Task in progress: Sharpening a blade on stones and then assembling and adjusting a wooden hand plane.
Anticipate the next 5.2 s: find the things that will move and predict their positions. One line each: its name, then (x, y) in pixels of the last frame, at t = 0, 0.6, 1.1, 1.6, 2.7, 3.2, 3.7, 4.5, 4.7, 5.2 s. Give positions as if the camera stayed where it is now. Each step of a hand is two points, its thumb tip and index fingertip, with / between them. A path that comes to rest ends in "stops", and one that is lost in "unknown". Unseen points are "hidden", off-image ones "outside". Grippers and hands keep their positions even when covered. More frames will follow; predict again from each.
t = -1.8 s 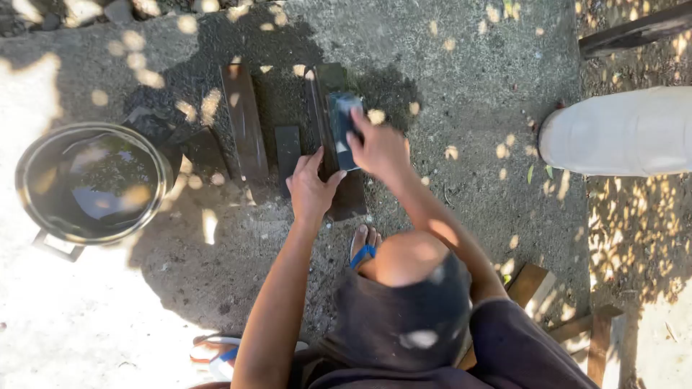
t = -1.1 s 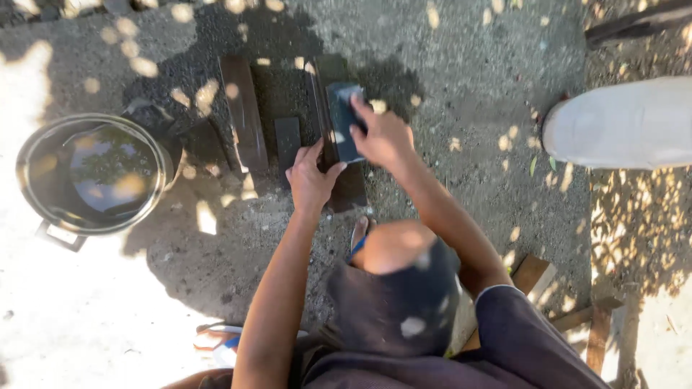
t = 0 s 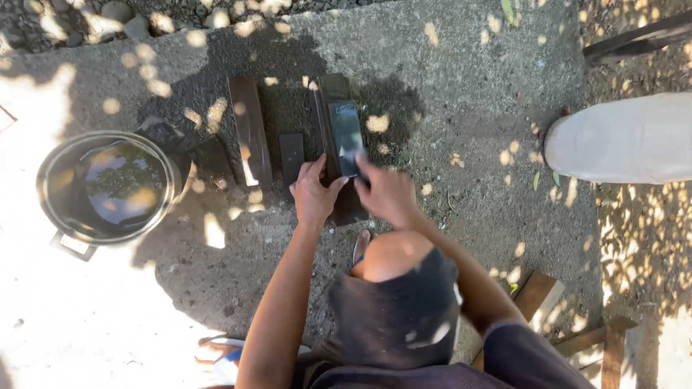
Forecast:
flat dark steel plane blade: (361, 174) (362, 173) (353, 140) (358, 146) (370, 106) (360, 142) (361, 178) (355, 141) (367, 149) (367, 176)
left hand: (344, 183)/(322, 155) (344, 179)/(322, 156) (343, 179)/(322, 158) (344, 177)/(322, 155) (343, 175)/(320, 152) (344, 178)/(321, 153) (342, 176)/(320, 153) (340, 173)/(320, 152) (327, 149)/(326, 146) (355, 168)/(356, 158)
right hand: (356, 186)/(356, 161) (358, 167)/(356, 143) (354, 158)/(356, 131) (355, 151)/(358, 126) (360, 122)/(374, 87) (359, 157)/(361, 130) (353, 165)/(356, 137) (353, 158)/(356, 130) (365, 157)/(361, 138) (369, 179)/(356, 171)

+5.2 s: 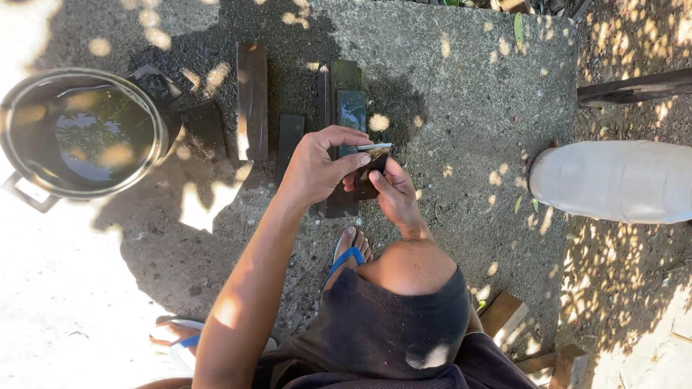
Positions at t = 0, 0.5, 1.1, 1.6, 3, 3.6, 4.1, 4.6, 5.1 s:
flat dark steel plane blade: (371, 170) (361, 161) (358, 138) (375, 120) (361, 153) (363, 141) (370, 156) (372, 153) (369, 166)
left hand: (363, 158)/(365, 148) (212, 92)/(213, 89) (320, 133)/(322, 133) (343, 162)/(329, 137) (341, 163)/(324, 129) (341, 163)/(322, 130) (358, 144)/(352, 129) (348, 144)/(345, 148) (325, 126)/(321, 127)
right hand: (374, 173)/(360, 163) (360, 169)/(365, 140) (351, 153)/(360, 125) (379, 116)/(380, 94) (359, 157)/(367, 128) (362, 140)/(369, 115) (372, 148)/(360, 146) (372, 164)/(370, 125) (365, 185)/(365, 157)

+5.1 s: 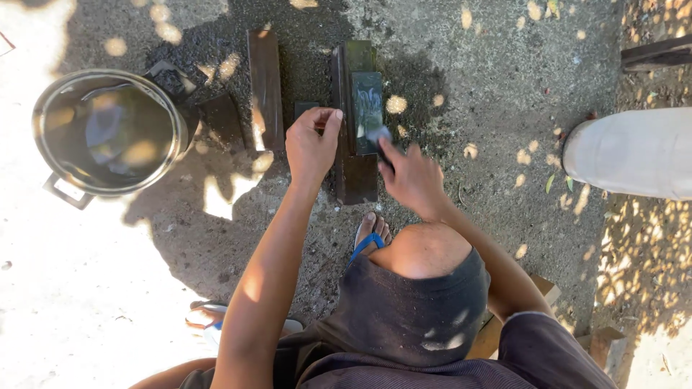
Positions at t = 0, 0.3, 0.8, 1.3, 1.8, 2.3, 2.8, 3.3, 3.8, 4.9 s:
flat dark steel plane blade: (386, 151) (377, 163) (387, 87) (380, 140) (391, 95) (385, 129) (362, 142) (376, 148) (381, 154) (379, 99)
left hand: (337, 112)/(334, 113) (326, 100)/(326, 102) (339, 123)/(335, 123) (360, 153)/(340, 139) (362, 140)/(341, 124) (362, 122)/(360, 125) (343, 121)/(367, 115) (364, 142)/(376, 118) (306, 111)/(319, 111) (355, 152)/(338, 147)
right hand: (382, 171)/(381, 142) (372, 170)/(371, 142) (384, 96)/(387, 79) (376, 150)/(376, 127) (381, 105)/(395, 68) (369, 148)/(383, 99) (353, 172)/(358, 125) (361, 167)/(370, 127) (375, 166)/(376, 139) (380, 116)/(384, 92)

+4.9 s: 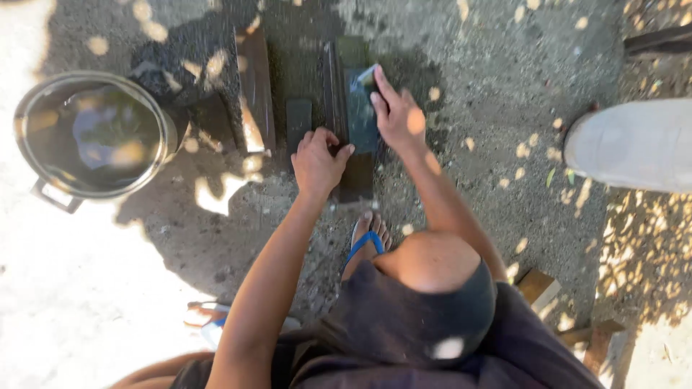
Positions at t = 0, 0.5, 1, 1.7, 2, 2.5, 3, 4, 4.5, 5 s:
flat dark steel plane blade: (374, 95) (374, 146) (375, 134) (351, 136) (366, 147) (359, 153) (351, 155) (374, 106) (369, 133) (367, 136)
left hand: (350, 149)/(333, 145) (350, 148)/(333, 144) (353, 121)/(350, 118) (312, 109)/(331, 112) (354, 138)/(355, 130) (360, 153)/(356, 125) (352, 136)/(354, 128) (311, 117)/(305, 108) (294, 96)/(289, 88) (297, 92)/(294, 87)
right hand: (375, 112)/(379, 87) (366, 148)/(372, 123) (373, 130)/(362, 116) (347, 159)/(346, 115) (378, 138)/(357, 133) (372, 146)/(358, 137) (371, 143)/(360, 136) (364, 133)/(374, 105) (362, 134)/(371, 99) (360, 154)/(370, 120)

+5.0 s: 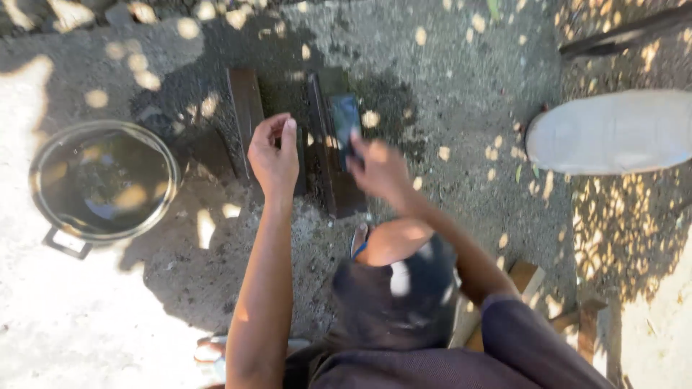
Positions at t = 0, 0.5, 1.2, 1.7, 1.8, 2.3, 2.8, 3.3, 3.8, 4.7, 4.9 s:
flat dark steel plane blade: (355, 153) (357, 144) (367, 159) (367, 165) (366, 164) (366, 158) (362, 110) (360, 149) (351, 155) (368, 99) (381, 113)
left hand: (292, 121)/(287, 117) (299, 125)/(296, 124) (358, 152)/(358, 141) (371, 160)/(371, 144) (370, 159)/(370, 141) (322, 122)/(318, 112) (328, 132)/(324, 129) (338, 145)/(332, 151) (315, 132)/(330, 134) (299, 122)/(302, 122) (344, 116)/(281, 56)
right hand: (350, 170)/(355, 139) (350, 155)/(355, 130) (376, 157)/(360, 148) (376, 164)/(360, 155) (376, 162)/(362, 155) (360, 160)/(362, 135) (354, 125)/(363, 96) (348, 173)/(352, 124) (350, 170)/(346, 133) (365, 101)/(360, 80) (397, 110)/(363, 99)

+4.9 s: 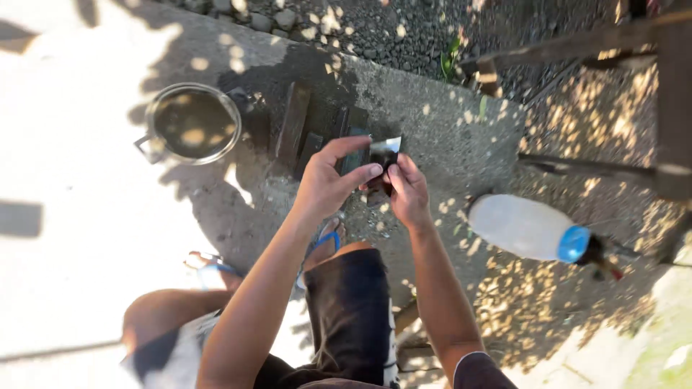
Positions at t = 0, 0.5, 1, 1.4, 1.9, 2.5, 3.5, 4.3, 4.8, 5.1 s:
flat dark steel plane blade: (384, 165) (299, 349) hidden hidden hidden hidden hidden outside outside hidden
left hand: (372, 167)/(358, 135) outside/(246, 341) unknown
right hand: (391, 168)/(379, 155) (352, 309)/(310, 286) unknown

